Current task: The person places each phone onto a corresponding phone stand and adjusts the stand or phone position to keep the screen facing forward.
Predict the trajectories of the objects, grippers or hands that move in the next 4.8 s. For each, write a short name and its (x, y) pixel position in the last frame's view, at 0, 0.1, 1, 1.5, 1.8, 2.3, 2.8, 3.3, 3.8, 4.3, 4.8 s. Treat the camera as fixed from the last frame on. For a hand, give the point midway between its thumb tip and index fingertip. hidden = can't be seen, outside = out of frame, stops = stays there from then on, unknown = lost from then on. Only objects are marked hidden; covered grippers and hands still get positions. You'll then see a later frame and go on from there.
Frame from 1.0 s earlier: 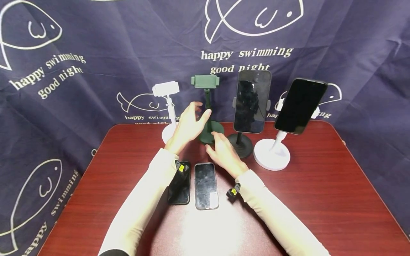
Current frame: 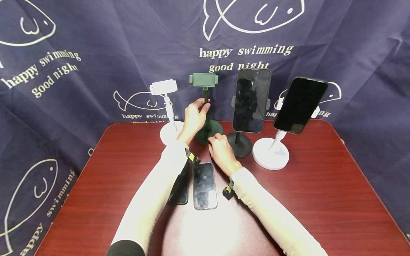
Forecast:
green phone stand: (208, 114) (207, 114) (205, 118) (204, 122) stops
left hand: (213, 102) (214, 102) (210, 107) (210, 112) (209, 113) (209, 117) (207, 120) (205, 132) (204, 148) (198, 155) (201, 166)
right hand: (213, 145) (214, 144) (210, 148) (210, 154) (210, 156) (211, 159) (211, 161) (213, 170) (216, 177) (219, 179) (214, 195)

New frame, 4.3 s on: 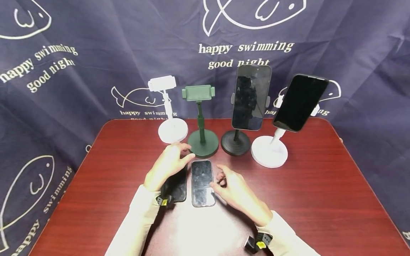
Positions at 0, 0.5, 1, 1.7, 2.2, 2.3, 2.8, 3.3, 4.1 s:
phone in a pale lavender case: (203, 183) (203, 183) (203, 183) (203, 183) (202, 182) (202, 182) (203, 180) (202, 173) (208, 163)
left hand: (196, 153) (200, 164) (201, 165) (202, 165) (198, 163) (198, 163) (203, 161) (201, 151) (206, 144)
right hand: (218, 177) (212, 193) (211, 196) (211, 198) (209, 197) (209, 198) (212, 195) (211, 190) (216, 176)

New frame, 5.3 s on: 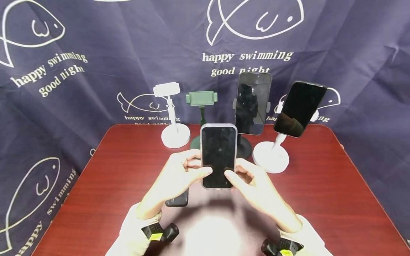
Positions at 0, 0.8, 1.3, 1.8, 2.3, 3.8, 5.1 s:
phone in a pale lavender case: (218, 156) (208, 144) (203, 129) (204, 111) (202, 101) (207, 89) (205, 94)
left hand: (213, 167) (205, 156) (202, 138) (198, 139) (196, 133) (191, 114) (186, 98)
right hand: (231, 176) (222, 176) (216, 158) (215, 142) (212, 130) (216, 119) (214, 123)

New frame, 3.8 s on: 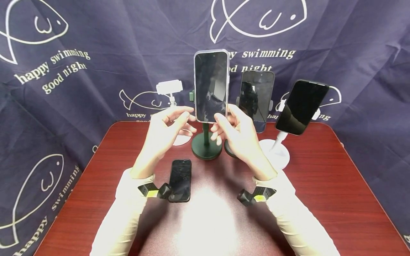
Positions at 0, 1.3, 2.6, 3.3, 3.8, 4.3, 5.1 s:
left hand: (195, 112) (190, 96) (199, 90) stops

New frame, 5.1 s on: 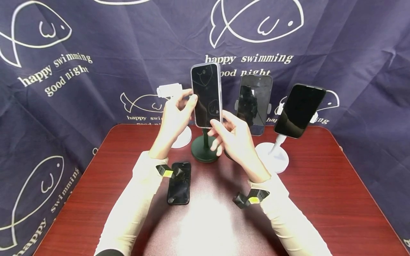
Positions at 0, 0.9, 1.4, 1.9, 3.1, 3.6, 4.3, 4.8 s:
right hand: (214, 120) (213, 119) (214, 120) (212, 118) (225, 103) (216, 102) stops

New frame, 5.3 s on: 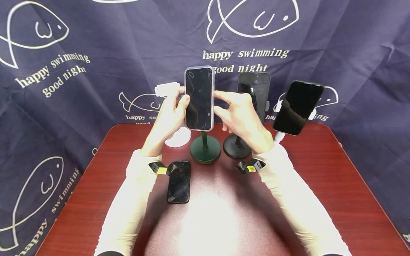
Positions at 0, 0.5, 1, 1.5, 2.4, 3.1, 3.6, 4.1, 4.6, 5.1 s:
right hand: (215, 100) (216, 102) (220, 101) (221, 101) (221, 102) (217, 99) (220, 92) stops

